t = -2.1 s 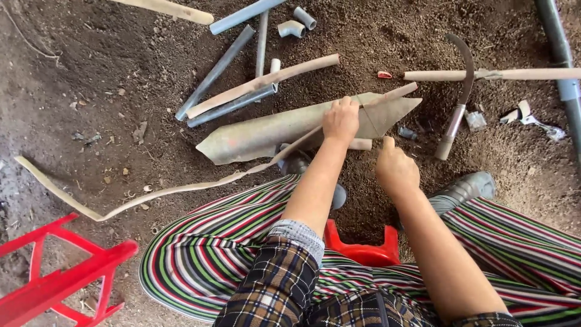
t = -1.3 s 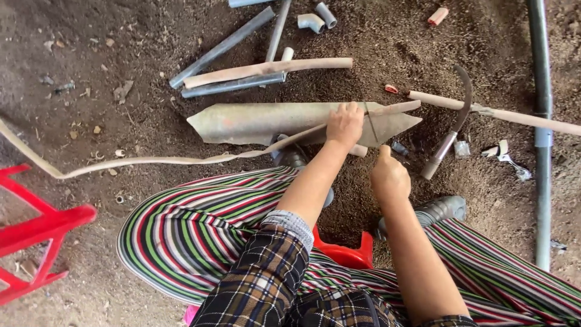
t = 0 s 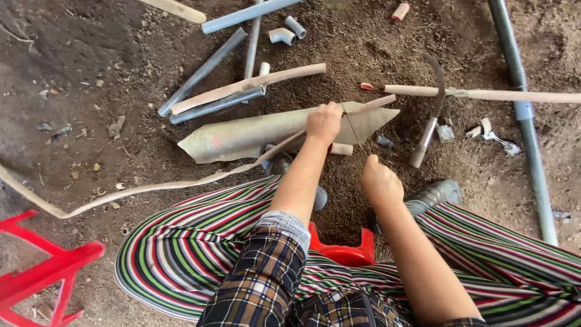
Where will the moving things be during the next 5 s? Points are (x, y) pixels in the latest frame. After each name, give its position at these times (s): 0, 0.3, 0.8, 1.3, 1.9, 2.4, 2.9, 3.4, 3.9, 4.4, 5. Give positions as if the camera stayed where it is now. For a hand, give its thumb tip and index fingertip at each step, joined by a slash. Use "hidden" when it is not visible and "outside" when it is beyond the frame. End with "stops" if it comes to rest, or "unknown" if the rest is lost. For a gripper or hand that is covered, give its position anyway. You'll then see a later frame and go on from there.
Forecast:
hacksaw blade: (354, 132) (355, 130) (348, 118) (354, 132) (348, 115) (355, 127) (346, 110) (352, 122) (353, 131) (353, 134) (344, 119)
right hand: (374, 171)/(372, 172) (372, 161)/(371, 163) (355, 145)/(360, 144) (370, 164)/(370, 164) (357, 136)/(357, 137) (370, 165)/(371, 164) (355, 133)/(356, 132) (354, 147)/(363, 146) (363, 160)/(363, 160) (370, 166)/(371, 166) (349, 138)/(353, 140)

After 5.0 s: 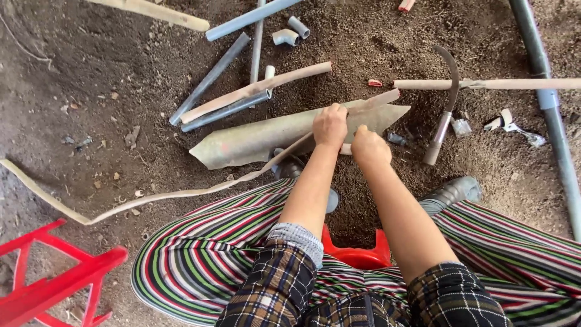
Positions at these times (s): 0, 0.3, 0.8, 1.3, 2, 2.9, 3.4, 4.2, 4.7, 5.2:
hacksaw blade: (352, 116) (359, 134) (352, 119) (358, 133) (348, 117) (347, 119) (356, 135) (354, 133) (344, 124) (349, 133)
right hand: (359, 136)/(363, 138) (373, 169)/(375, 170) (360, 140)/(364, 140) (370, 167)/(373, 168) (358, 133)/(360, 134) (359, 137)/(361, 137) (370, 163)/(372, 162) (368, 168)/(369, 167) (352, 141)/(359, 142) (366, 160)/(367, 160)

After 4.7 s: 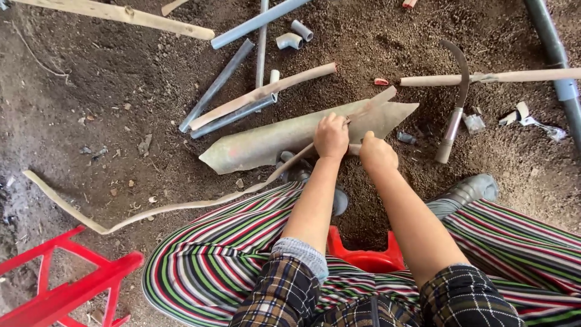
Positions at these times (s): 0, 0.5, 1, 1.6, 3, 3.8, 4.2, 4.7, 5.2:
hacksaw blade: (354, 127) (360, 137) (357, 129) (354, 143) (345, 123) (341, 120) (346, 145) (350, 139) (346, 148)
left hand: (343, 125)/(344, 125) (342, 123)/(342, 124) (345, 126)/(347, 125) (330, 118)/(330, 121) (343, 130)/(342, 133) (342, 136)/(341, 137) (331, 128)/(330, 135) (342, 137)/(338, 139) (330, 131)/(326, 134)
right hand: (363, 144)/(371, 145) (379, 163)/(380, 163) (367, 153)/(371, 155) (376, 172)/(376, 171) (366, 161)/(370, 161) (368, 161)/(368, 163) (377, 182)/(376, 181) (372, 167)/(372, 167) (372, 183)/(372, 179)

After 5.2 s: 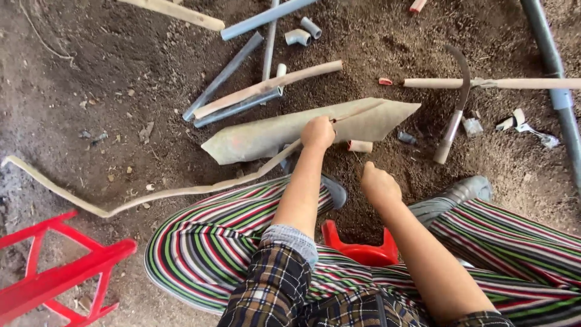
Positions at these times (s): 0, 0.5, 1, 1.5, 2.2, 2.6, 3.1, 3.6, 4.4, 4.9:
long flattened beige hose: (213, 187) (212, 180) (216, 181) (213, 181) (218, 180) (217, 183) (217, 182) (215, 181) (217, 187) (249, 179)
hacksaw blade: (348, 141) (345, 131) (346, 134) (347, 129) (346, 130) (345, 129) stops
left hand: (333, 124)/(329, 126) (343, 130)/(339, 135) (335, 121)/(332, 127) (338, 123)/(331, 126) (339, 127)/(335, 132) (337, 128)/(337, 132) (343, 132)/(336, 135) (345, 132)/(337, 136) (342, 130)/(335, 132) (338, 127)/(332, 131)
right hand: (371, 175)/(371, 172) (359, 151)/(362, 153) (363, 171)/(366, 171) (373, 162)/(373, 157) (357, 152)/(359, 154) (359, 150)/(361, 152) (357, 149)/(359, 150) (350, 147)/(358, 151) (354, 151)/(355, 151) (351, 149)/(355, 147)

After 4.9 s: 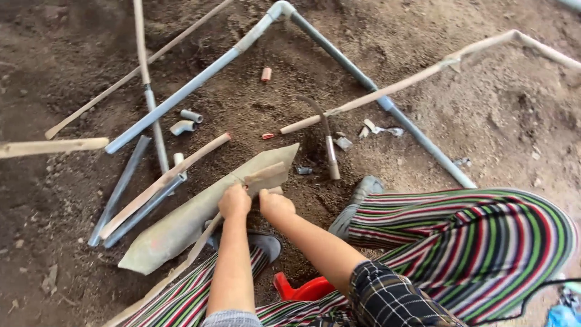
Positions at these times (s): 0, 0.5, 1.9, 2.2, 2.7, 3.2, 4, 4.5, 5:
long flattened beige hose: (172, 275) (178, 267) (95, 318) (101, 314) stops
hacksaw blade: (250, 185) (254, 186) (256, 176) (253, 180) (253, 146) (248, 142) (271, 110) (275, 101) (284, 92)
short beige hose piece with red lining: hidden hidden (262, 192) (263, 190) (242, 178) (234, 176) (270, 165) (274, 166) (274, 160)
left hand: (244, 186)/(243, 192) (248, 186)/(245, 192) (237, 190)/(235, 192) (239, 183)/(241, 188) (240, 168)/(241, 162) (234, 167)/(233, 162) (281, 173)/(271, 171) (286, 176)/(280, 177) (285, 169)/(280, 158)
right hand: (266, 199)/(268, 196) (270, 199)/(276, 192) (285, 200)/(289, 187) (278, 200)/(285, 190) (259, 195)/(262, 193) (252, 196)/(257, 194) (261, 165)/(264, 152) (264, 167)/(269, 159) (273, 156)/(268, 146)

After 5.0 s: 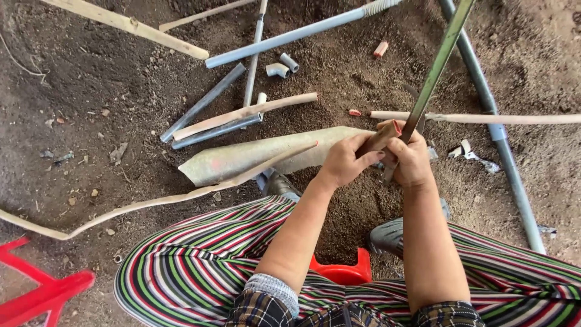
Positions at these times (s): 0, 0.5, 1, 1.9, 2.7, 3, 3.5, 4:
hacksaw blade: (436, 74) (435, 71) (436, 70) (416, 76) (432, 64) (415, 66) (324, 98) (301, 126)
short beige hose piece with red lining: (379, 140) (385, 141) (384, 142) (380, 139) (376, 129) (361, 132) (311, 133) (289, 137)
left hand: (387, 154)/(381, 141) (390, 154)/(379, 164) (388, 152)/(380, 166) (380, 151)/(373, 163) (372, 145)/(369, 131) (357, 132)/(364, 121) (289, 111)/(311, 113) (262, 128)/(286, 123)
right hand: (385, 136)/(381, 124) (381, 137)/(384, 135) (381, 136)/(387, 139) (373, 137)/(377, 145) (387, 129)/(389, 145) (366, 135)/(368, 129) (346, 145)/(345, 131) (332, 169)/(328, 155)

